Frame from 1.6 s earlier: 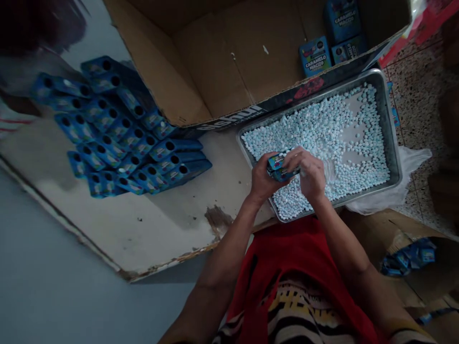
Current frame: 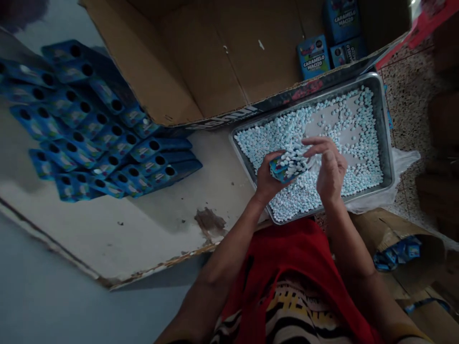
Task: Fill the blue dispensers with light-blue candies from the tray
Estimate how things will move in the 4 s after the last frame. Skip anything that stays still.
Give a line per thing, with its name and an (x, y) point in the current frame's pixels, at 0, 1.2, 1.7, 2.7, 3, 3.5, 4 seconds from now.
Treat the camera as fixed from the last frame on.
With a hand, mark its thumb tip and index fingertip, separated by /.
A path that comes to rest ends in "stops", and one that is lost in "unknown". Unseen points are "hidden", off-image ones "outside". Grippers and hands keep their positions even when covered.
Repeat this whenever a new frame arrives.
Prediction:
blue candy dispenser: (282, 162) (270, 169) (287, 155) (211, 169) (213, 174) stops
blue candy dispenser: (288, 173) (292, 184) (292, 184) (292, 184) (292, 184) (286, 180) (267, 183)
left hand: (300, 182)/(285, 157) (277, 174)/(269, 160) (298, 162)/(290, 147) (205, 177)/(187, 175) (288, 194)/(276, 178) (289, 180)/(285, 172) (274, 185)/(265, 175)
right hand: (323, 148)/(305, 158) (302, 144)/(306, 148) (365, 120)/(335, 135) (320, 166)/(315, 182) (303, 167)/(303, 184) (322, 174)/(306, 182) (294, 167)/(295, 161)

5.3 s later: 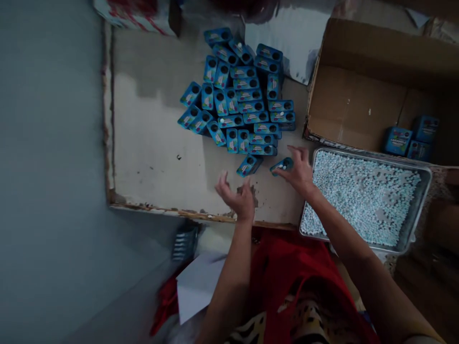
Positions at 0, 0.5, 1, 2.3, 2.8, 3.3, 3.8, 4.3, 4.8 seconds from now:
blue candy dispenser: (397, 141) (397, 141) (386, 149) (352, 143) (335, 181) (333, 173) (326, 186) (334, 190) (346, 195)
blue candy dispenser: (426, 129) (426, 129) (426, 129) (414, 155) (349, 196) (341, 188) (338, 198) (344, 202) (353, 207)
left hand: (249, 176)/(230, 170) (293, 168)/(284, 163) (328, 136)/(338, 122) (361, 145)/(342, 136) (346, 198)/(331, 180) (339, 188)/(330, 169) (336, 196)/(329, 187) unknown
right hand: (276, 167)/(286, 153) (372, 132)/(373, 131) (387, 154)/(388, 137) (380, 174)/(419, 144) (326, 207)/(350, 189) (353, 198)/(356, 187) (349, 207)/(355, 197) (374, 205)/(359, 192) (404, 214)/(386, 207)

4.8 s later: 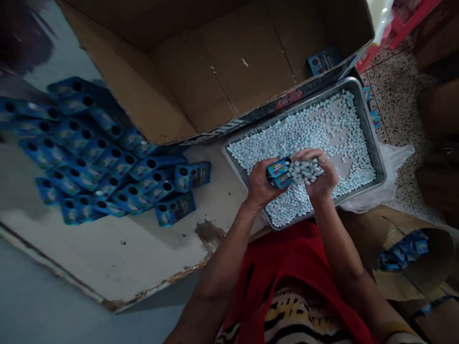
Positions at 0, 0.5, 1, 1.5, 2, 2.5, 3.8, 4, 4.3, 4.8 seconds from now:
blue candy dispenser: (279, 168) (275, 172) (258, 157) (289, 145) (282, 159) (272, 160) (268, 175) (263, 171) (261, 165) (260, 176)
blue candy dispenser: (284, 180) (280, 179) (268, 164) (301, 155) (286, 171) (276, 170) (273, 185) (268, 181) (265, 176) (268, 184)
left hand: (290, 183)/(277, 162) (286, 179)/(277, 160) (280, 168)/(253, 153) (311, 164)/(287, 144) (292, 178)/(280, 155) (286, 175)/(271, 152) (280, 189)/(267, 169) (277, 183)/(262, 164) (277, 185)/(261, 161) (277, 201)/(256, 169)
right hand: (321, 155)/(304, 158) (312, 164)/(285, 169) (309, 140)/(314, 125) (320, 142)/(311, 140) (326, 151)/(310, 153) (316, 164)/(285, 150) (289, 154)/(278, 162) (278, 158)/(263, 163) (299, 152)/(303, 145) (282, 151)/(287, 144)

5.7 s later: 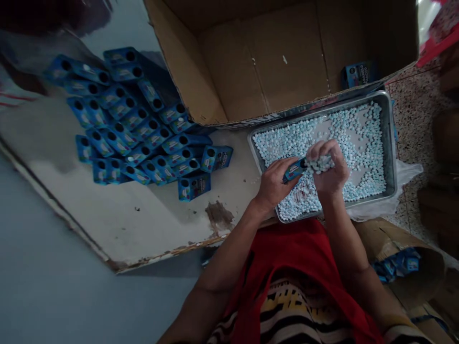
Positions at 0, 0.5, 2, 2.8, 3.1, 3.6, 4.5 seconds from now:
blue candy dispenser: (294, 170) (295, 170) (292, 155) (227, 178) (224, 174) stops
blue candy dispenser: hidden hidden (286, 177) (286, 177) (286, 175) (290, 186) (290, 179)
left hand: (303, 175)/(301, 159) (303, 174)/(298, 160) (297, 160)/(291, 147) (228, 184)/(209, 178) (297, 185)/(279, 168) (289, 186)/(288, 177) (293, 179)/(292, 171)
right hand: (335, 143)/(324, 158) (350, 132)/(338, 152) (333, 123)/(323, 134) (314, 148)/(312, 155) (287, 157)/(287, 137) (314, 155)/(315, 164) (321, 151)/(315, 173)

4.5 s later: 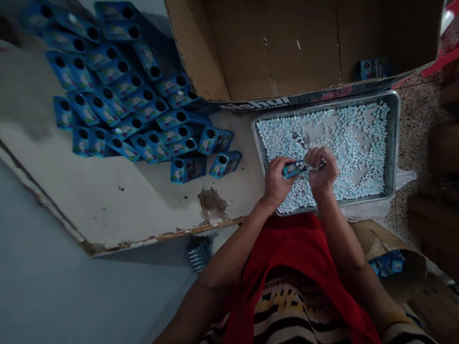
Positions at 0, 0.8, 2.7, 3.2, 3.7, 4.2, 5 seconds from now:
blue candy dispenser: (295, 169) (277, 175) (150, 151) hidden hidden hidden hidden
blue candy dispenser: (374, 69) (374, 69) (374, 69) (374, 69) (373, 122) (372, 184) (394, 198)
left hand: (295, 172)/(295, 163) (283, 175)/(279, 164) unknown
right hand: (331, 142)/(320, 166) (310, 170)/(313, 171) (290, 159)/(288, 141) (325, 205)/(327, 206) (320, 201)/(320, 195) (377, 189)/(381, 169) (404, 198)/(398, 196)

